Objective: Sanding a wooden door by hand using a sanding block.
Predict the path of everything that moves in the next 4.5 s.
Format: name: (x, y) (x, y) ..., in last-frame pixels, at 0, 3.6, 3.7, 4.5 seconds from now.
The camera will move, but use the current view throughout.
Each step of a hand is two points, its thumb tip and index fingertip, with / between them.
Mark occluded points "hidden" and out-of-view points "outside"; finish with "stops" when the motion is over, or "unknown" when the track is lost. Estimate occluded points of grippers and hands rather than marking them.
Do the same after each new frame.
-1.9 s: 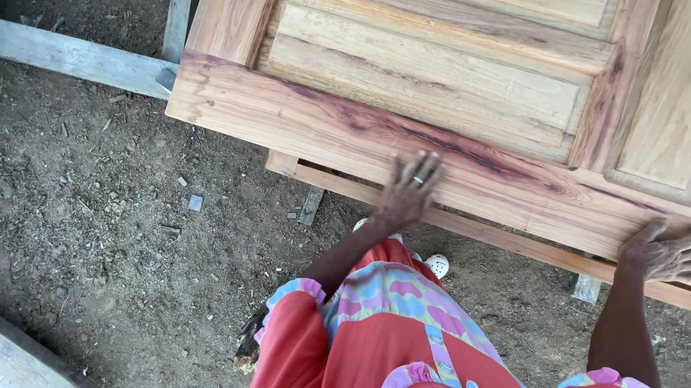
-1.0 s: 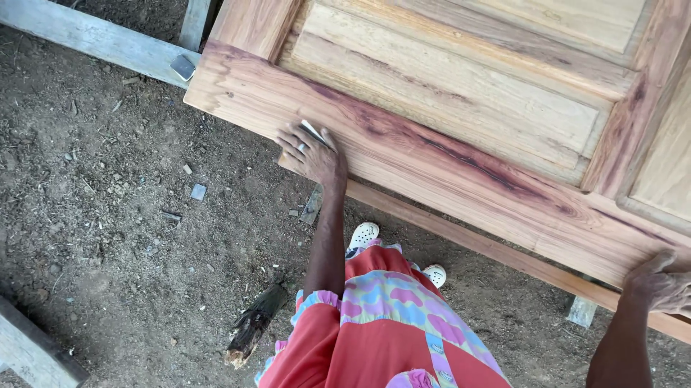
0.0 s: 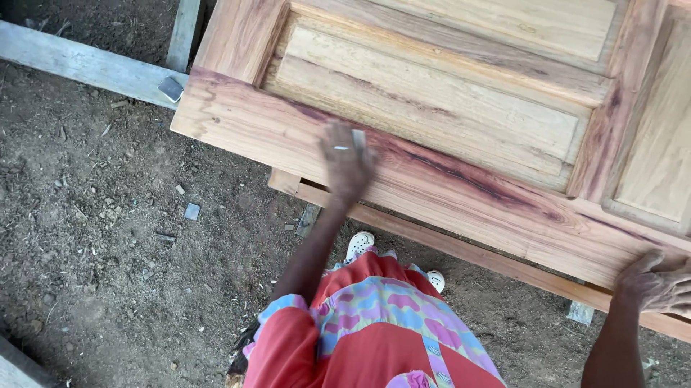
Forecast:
small sanding block with sandpaper: (352, 141) (405, 176) (439, 195) (302, 121)
left hand: (368, 146)/(350, 130) (413, 209)/(401, 167) (444, 235)/(445, 191) (332, 140)/(302, 111)

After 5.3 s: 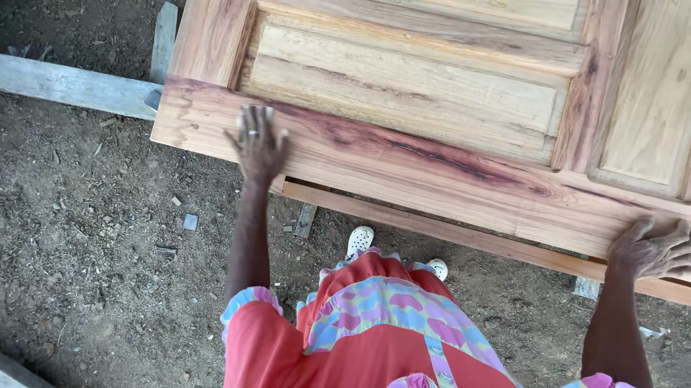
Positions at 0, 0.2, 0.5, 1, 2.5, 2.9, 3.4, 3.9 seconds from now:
small sanding block with sandpaper: (260, 117) (276, 124) (410, 185) (325, 134) (415, 158) (232, 103) (347, 142) (308, 148)
left hand: (296, 133)/(272, 106) (312, 139)/(280, 113) (433, 226)/(418, 179) (362, 152)/(338, 125) (436, 191)/(425, 154) (259, 110)/(236, 91) (371, 169)/(353, 136) (334, 170)/(309, 139)

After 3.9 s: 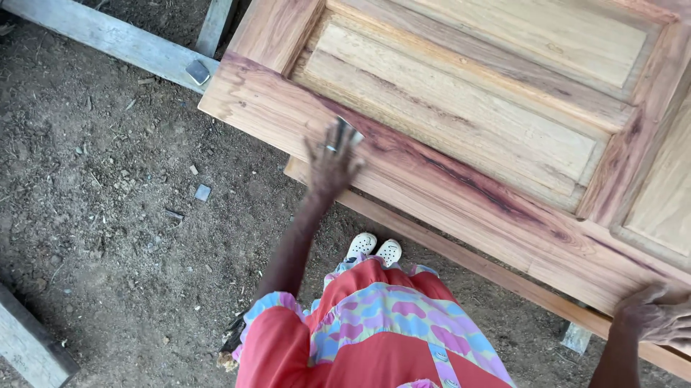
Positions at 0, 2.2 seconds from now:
small sanding block with sandpaper: (345, 133) (308, 120)
left hand: (364, 160)/(349, 124) (333, 144)/(308, 113)

